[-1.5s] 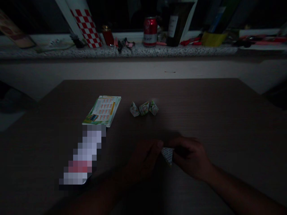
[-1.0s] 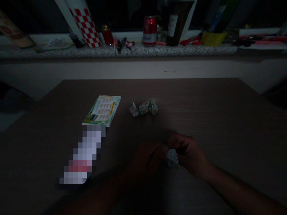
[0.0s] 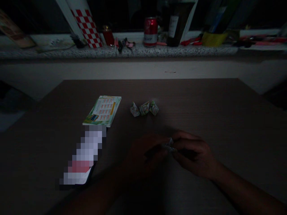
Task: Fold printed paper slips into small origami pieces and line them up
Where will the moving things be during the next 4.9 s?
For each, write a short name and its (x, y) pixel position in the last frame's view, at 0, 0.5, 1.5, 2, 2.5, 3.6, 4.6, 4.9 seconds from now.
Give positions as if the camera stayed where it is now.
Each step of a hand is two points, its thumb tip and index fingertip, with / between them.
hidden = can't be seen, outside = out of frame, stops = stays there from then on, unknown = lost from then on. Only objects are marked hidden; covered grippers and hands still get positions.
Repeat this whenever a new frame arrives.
folded printed paper slip: (170, 146) (168, 143) (167, 151) (166, 150) (168, 143) (170, 144) (169, 142) (169, 144)
left hand: (165, 151)/(168, 143) (166, 150)/(167, 144) (164, 145)/(161, 153) (162, 144)/(160, 157) (166, 147)/(166, 156) (166, 147)/(166, 162) (167, 150)/(166, 144) (171, 153)/(172, 161)
right hand: (174, 153)/(169, 153) (172, 149)/(172, 148) (170, 152)/(173, 160) (170, 154)/(171, 160) (172, 151)/(176, 160) (175, 148)/(176, 168) (170, 151)/(175, 163) (172, 153)/(177, 171)

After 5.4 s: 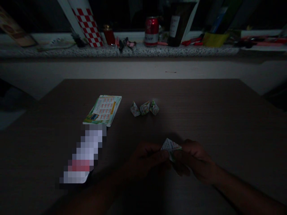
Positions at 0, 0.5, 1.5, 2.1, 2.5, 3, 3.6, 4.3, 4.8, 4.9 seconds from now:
folded printed paper slip: (171, 147) (171, 149) (169, 168) (169, 154) (172, 143) (181, 145) (172, 151) (169, 145) stops
left hand: (169, 154)/(168, 170) (168, 152)/(168, 168) (168, 157)/(165, 162) (160, 144)/(158, 150) (159, 143)/(157, 147) (172, 170)/(171, 171) (171, 151)/(168, 159) (161, 143)/(158, 151) (136, 135)/(126, 134) (137, 136)/(127, 135)
right hand: (175, 152)/(180, 172) (176, 151)/(180, 168) (167, 159)/(183, 166) (175, 143)/(179, 156) (183, 132)/(179, 138) (187, 130)/(183, 133) (174, 140)/(172, 142) (170, 147)/(180, 161) (171, 145)/(183, 158) (171, 145)/(182, 158)

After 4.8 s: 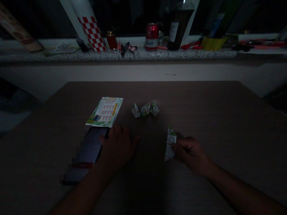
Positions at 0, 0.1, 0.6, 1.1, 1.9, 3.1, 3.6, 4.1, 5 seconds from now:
folded printed paper slip: (170, 144) (171, 144) (170, 144) (167, 147) (164, 144) (164, 141) (164, 142) (165, 144) (167, 150)
left hand: (137, 136)/(127, 135) (138, 136)/(128, 135) (149, 138)/(145, 139) (166, 145)/(166, 150) (163, 141)/(162, 148) (161, 141)/(164, 144) (167, 148)/(165, 146) (168, 148)/(166, 147) (168, 148)/(166, 151)
right hand: (171, 145)/(182, 159) (171, 145)/(182, 158) (170, 145)/(180, 158) (168, 151)/(177, 162) (165, 155)/(175, 163) (165, 154)/(179, 165) (167, 153)/(174, 165) (169, 150)/(174, 165) (169, 148)/(179, 159)

